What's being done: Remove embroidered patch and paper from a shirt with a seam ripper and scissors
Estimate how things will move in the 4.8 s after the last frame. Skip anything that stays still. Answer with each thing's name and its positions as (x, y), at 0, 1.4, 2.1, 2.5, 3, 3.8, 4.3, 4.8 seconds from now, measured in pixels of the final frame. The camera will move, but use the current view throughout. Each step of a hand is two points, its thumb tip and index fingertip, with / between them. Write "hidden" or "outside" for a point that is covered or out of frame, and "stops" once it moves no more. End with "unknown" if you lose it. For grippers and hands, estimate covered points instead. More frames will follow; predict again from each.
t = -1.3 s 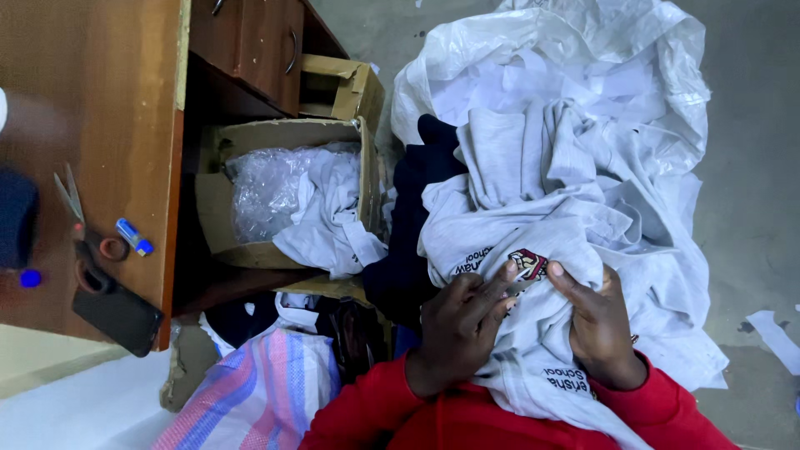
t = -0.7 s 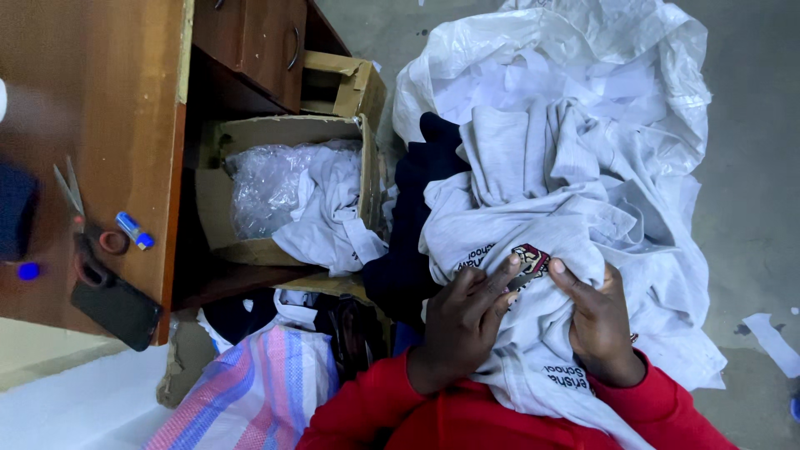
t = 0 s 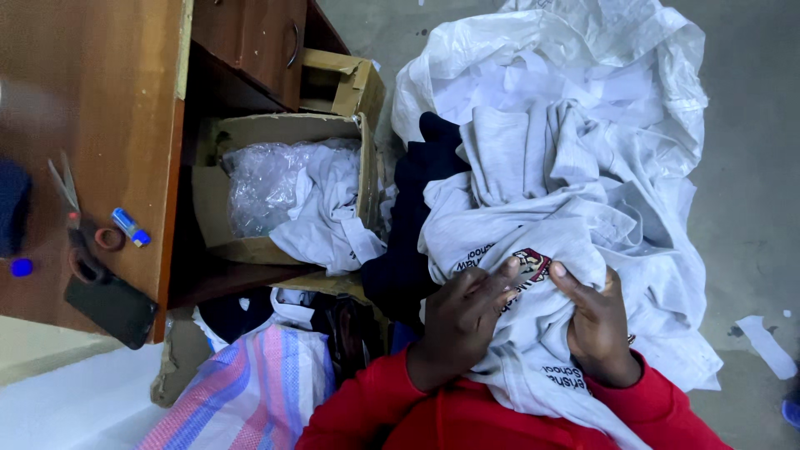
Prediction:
small metal seam ripper: (516, 283) (512, 284) (507, 283) (508, 282) (502, 281) (501, 285) stops
left hand: (510, 293)/(514, 263) (510, 300)/(508, 263) (502, 298)/(509, 261) (504, 299)/(507, 262) (502, 291)/(502, 262) (498, 297)/(502, 264) (492, 301)/(504, 269) (489, 300)/(505, 271)
right hand: (550, 265)/(538, 258) (555, 294)/(550, 276) (553, 300)/(552, 276) (558, 299)/(554, 277) (556, 299)/(552, 276) (558, 296)/(559, 278) stops

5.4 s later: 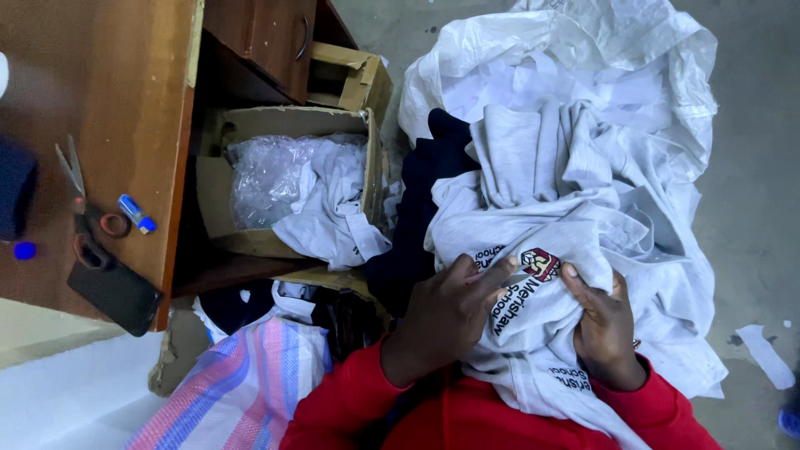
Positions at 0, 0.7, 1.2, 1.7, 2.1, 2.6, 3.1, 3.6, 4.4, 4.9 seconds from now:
left hand: (502, 295)/(515, 259) (503, 293)/(521, 263) (487, 279)/(519, 266) (502, 289)/(517, 259) (502, 291)/(516, 256) (497, 293)/(516, 259) (498, 293)/(518, 259) (498, 283)/(511, 260) (500, 285)/(514, 260) (501, 289)/(515, 260)
right hand: (569, 298)/(567, 271) (561, 299)/(568, 268) (566, 297)/(562, 269) (555, 277)/(545, 265) (554, 291)/(548, 270) (553, 292)/(548, 270) (554, 294)/(549, 270) (551, 301)/(554, 272) stops

